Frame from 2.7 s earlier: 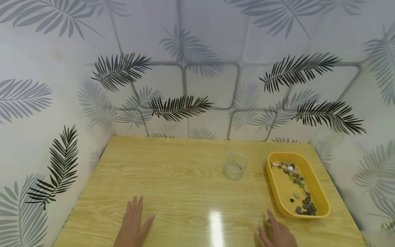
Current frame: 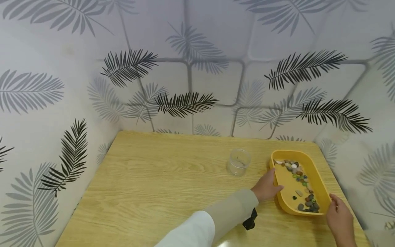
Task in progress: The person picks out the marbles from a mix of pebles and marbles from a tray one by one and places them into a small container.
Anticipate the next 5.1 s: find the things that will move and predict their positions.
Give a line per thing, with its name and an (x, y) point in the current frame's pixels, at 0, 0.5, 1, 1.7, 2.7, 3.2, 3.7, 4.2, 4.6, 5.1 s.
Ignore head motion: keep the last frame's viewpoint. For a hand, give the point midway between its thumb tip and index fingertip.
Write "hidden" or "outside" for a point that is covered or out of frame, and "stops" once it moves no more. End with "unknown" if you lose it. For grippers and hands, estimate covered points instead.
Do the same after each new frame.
yellow plastic tray: (300, 183) (301, 182) (299, 184) (296, 196) (287, 212) (277, 215) (259, 215) (241, 212) (232, 212) (226, 211)
left hand: (274, 172) (274, 175) (273, 178) (264, 181) (254, 174) (245, 175) (233, 174) (223, 172) (219, 173) (216, 177)
right hand: (323, 190) (324, 192) (323, 193) (321, 196) (311, 198) (301, 197) (281, 194) (264, 189) (253, 186) (246, 183)

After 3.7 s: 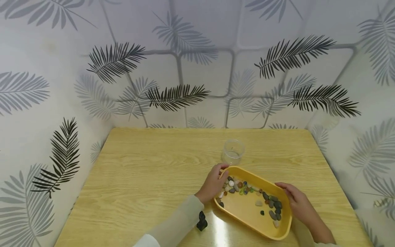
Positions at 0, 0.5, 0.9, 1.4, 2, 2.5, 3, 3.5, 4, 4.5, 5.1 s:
yellow plastic tray: (253, 202) (236, 201) (227, 201) (221, 201) (219, 200) stops
left hand: (227, 165) (217, 164) (214, 165) (210, 169) (204, 171) stops
right hand: (274, 181) (257, 178) (247, 176) (240, 173) (234, 170) (233, 169) (234, 167) (223, 182) (209, 193) (200, 196) (195, 197)

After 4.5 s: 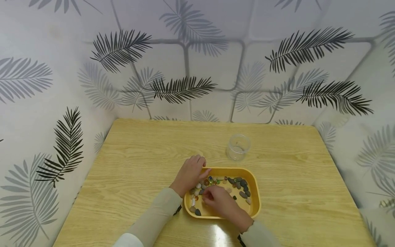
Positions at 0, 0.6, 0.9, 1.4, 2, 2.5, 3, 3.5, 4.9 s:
amber glass marble: (197, 198) (197, 198) (197, 198) (196, 197) (196, 198) (200, 195) (210, 190) (230, 173) (246, 148)
right hand: (204, 191) (199, 191) (198, 192) (198, 193) (199, 193) (201, 191) (211, 185) (228, 171) (243, 147)

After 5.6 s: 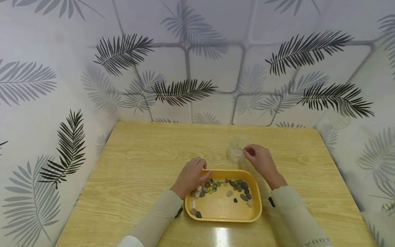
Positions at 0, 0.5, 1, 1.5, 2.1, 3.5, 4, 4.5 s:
amber glass marble: (244, 150) (243, 150) (233, 161) stops
right hand: (241, 150) (241, 149) (242, 149) (242, 152) (236, 163) (218, 182) (216, 184) (214, 185)

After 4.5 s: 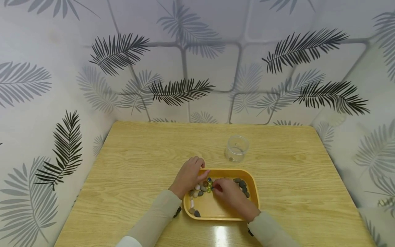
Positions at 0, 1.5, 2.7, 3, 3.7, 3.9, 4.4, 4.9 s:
blue-green glass marble: (213, 187) (212, 188) (231, 173) (239, 167) (241, 154) (240, 152) (240, 150) (238, 149)
right hand: (212, 184) (212, 184) (230, 170) (237, 165) (239, 153) (238, 151) (237, 149) (236, 148)

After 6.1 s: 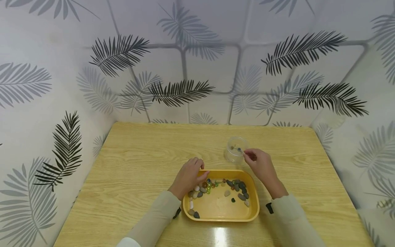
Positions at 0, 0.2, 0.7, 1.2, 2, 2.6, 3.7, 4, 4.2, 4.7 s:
right hand: (241, 152) (241, 154) (241, 159) (237, 165) (227, 175) (217, 182) (209, 185) stops

